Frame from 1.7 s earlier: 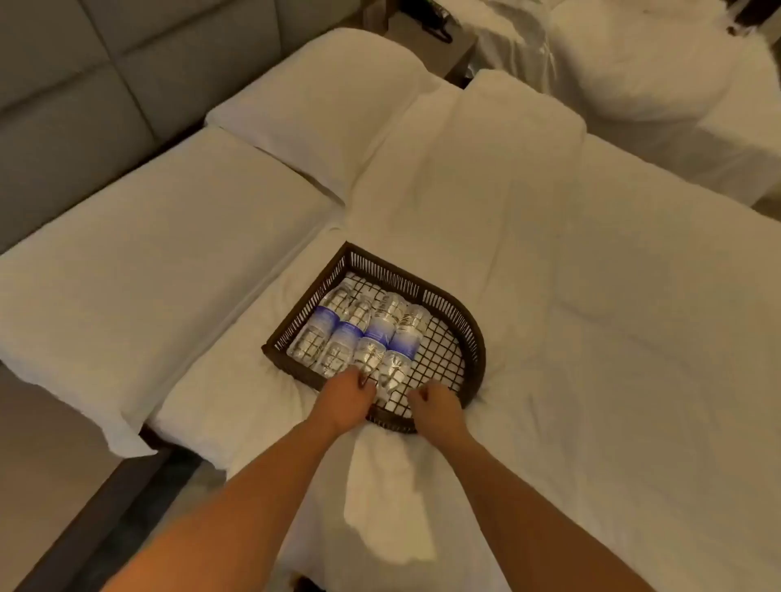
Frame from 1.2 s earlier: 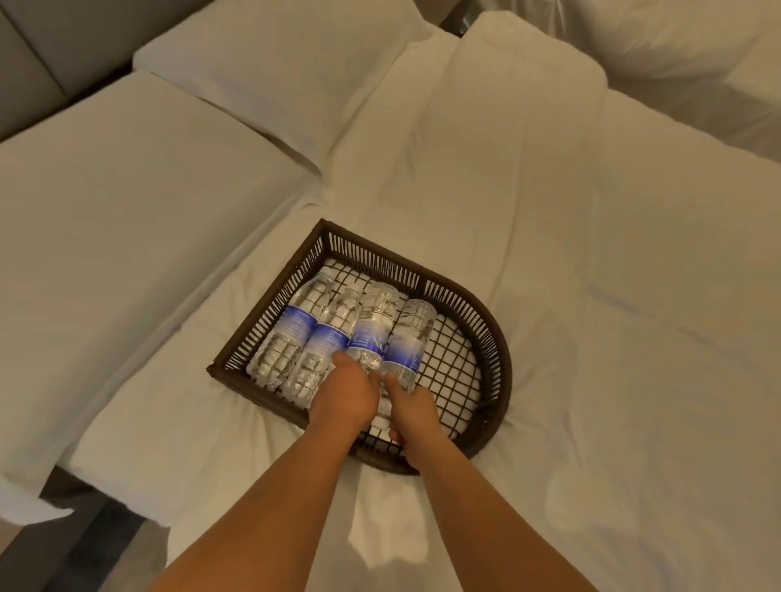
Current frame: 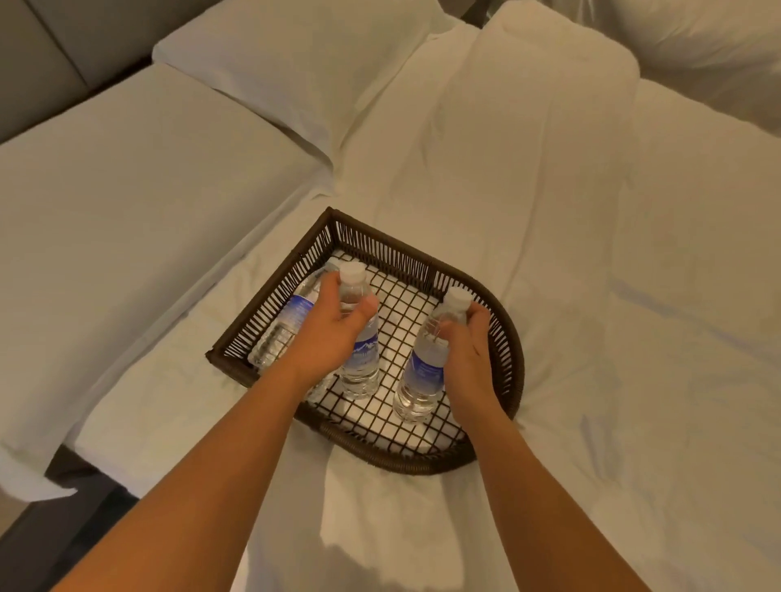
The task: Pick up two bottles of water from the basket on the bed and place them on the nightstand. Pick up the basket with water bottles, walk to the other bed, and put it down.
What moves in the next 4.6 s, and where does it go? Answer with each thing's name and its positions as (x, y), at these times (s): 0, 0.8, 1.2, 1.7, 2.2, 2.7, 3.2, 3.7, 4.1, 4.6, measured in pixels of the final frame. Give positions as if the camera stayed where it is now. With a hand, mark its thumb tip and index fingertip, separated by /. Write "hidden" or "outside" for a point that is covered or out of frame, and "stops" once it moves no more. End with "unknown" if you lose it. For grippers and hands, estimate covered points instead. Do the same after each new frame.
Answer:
water bottle with blue label: (359, 336) (316, 315) (35, 354) outside outside outside outside outside stops
water bottle with blue label: (431, 359) (389, 314) (14, 329) outside outside outside outside outside outside hidden
left hand: (378, 301)/(366, 277) (306, 296)/(284, 267) outside outside outside outside outside outside outside (144, 531)/(149, 508)
right hand: (441, 319)/(449, 303) (385, 292)/(399, 256) (5, 301)/(33, 257) outside outside outside outside outside outside (297, 475)/(317, 456)

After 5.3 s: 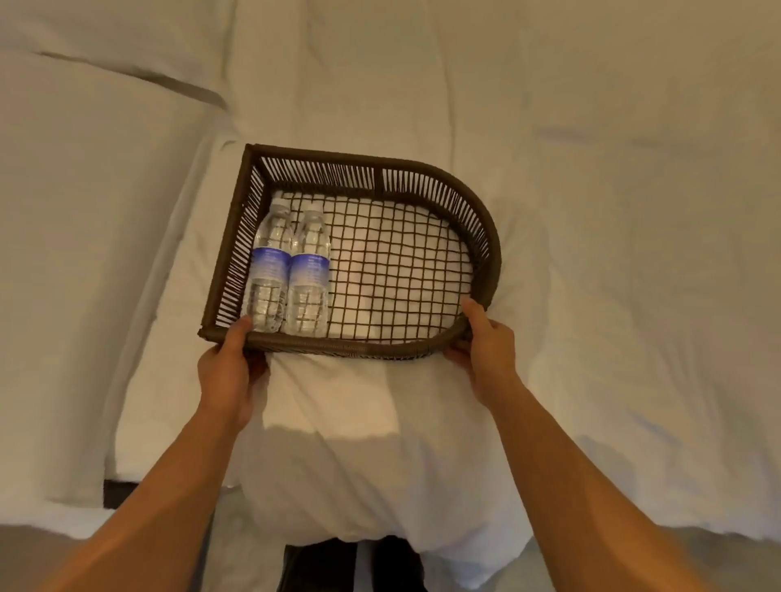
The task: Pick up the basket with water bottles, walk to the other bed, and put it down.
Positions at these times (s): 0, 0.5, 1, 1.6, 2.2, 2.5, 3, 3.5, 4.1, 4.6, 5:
dark brown wicker basket: (354, 259) (437, 313) (737, 490) outside outside outside outside outside outside outside outside
left hand: (253, 320)/(260, 321) (323, 340)/(319, 327) outside outside outside outside outside outside outside outside outside
right hand: (464, 300)/(453, 316) (630, 478)/(597, 495) outside outside outside outside outside outside outside outside outside

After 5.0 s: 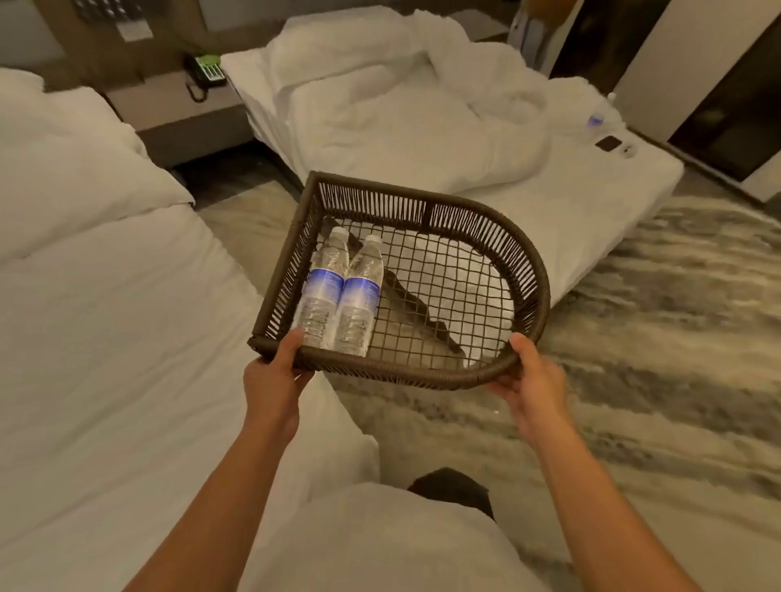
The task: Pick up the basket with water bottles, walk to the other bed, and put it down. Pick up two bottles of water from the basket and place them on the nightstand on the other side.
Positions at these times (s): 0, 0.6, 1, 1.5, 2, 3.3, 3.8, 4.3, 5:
dark brown wicker basket: (405, 284) (372, 148) (293, 117) (167, 67) (87, 54) outside outside stops
water bottle with blue label: (322, 288) (322, 288) (322, 288) (322, 288) (322, 288) (322, 288) (322, 288) outside (5, 191)
water bottle with blue label: (359, 295) (359, 295) (359, 295) (359, 295) (359, 295) (359, 295) (359, 295) outside outside
left hand: (298, 332)/(303, 335) (322, 202)/(319, 212) (261, 169)/(258, 182) (137, 111)/(137, 119) (84, 92)/(89, 109) (26, 163)/(27, 179) (32, 174)/(40, 189) outside outside/(4, 205)
right hand: (506, 336)/(499, 351) (453, 151)/(453, 167) (368, 109)/(371, 124) (241, 56)/(244, 67) (148, 27)/(154, 39) outside outside/(0, 145) outside/(3, 180) outside

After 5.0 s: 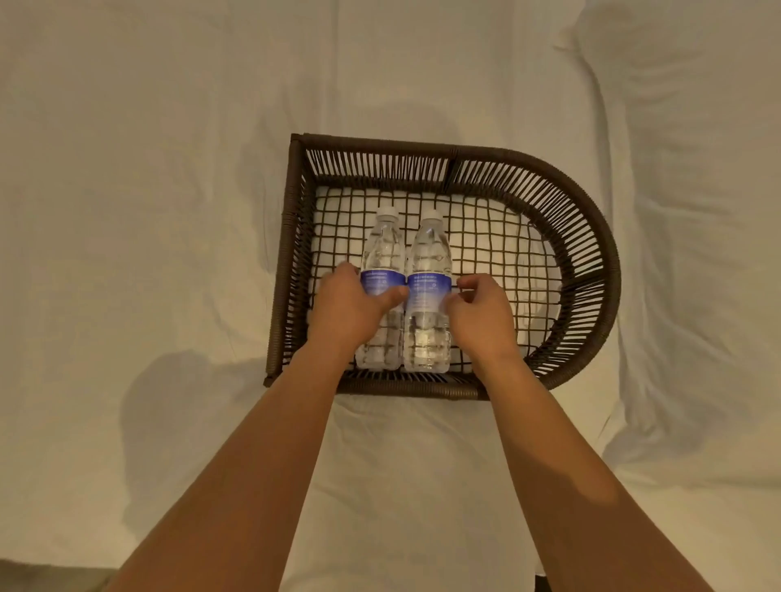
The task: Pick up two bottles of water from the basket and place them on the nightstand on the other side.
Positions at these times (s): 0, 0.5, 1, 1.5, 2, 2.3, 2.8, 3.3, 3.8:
water bottle with blue label: (383, 289) (397, 289) (429, 293) (463, 251) (738, 438) outside outside outside outside
water bottle with blue label: (428, 292) (442, 289) (473, 291) (556, 255) outside outside outside outside outside
left hand: (404, 286)/(360, 274) (388, 293)/(377, 277) (449, 295)/(423, 297) (491, 279)/(467, 243) outside outside outside outside outside
right hand: (450, 291)/(455, 281) (437, 289)/(446, 292) (463, 291)/(480, 281) (534, 274)/(555, 258) outside outside outside outside outside

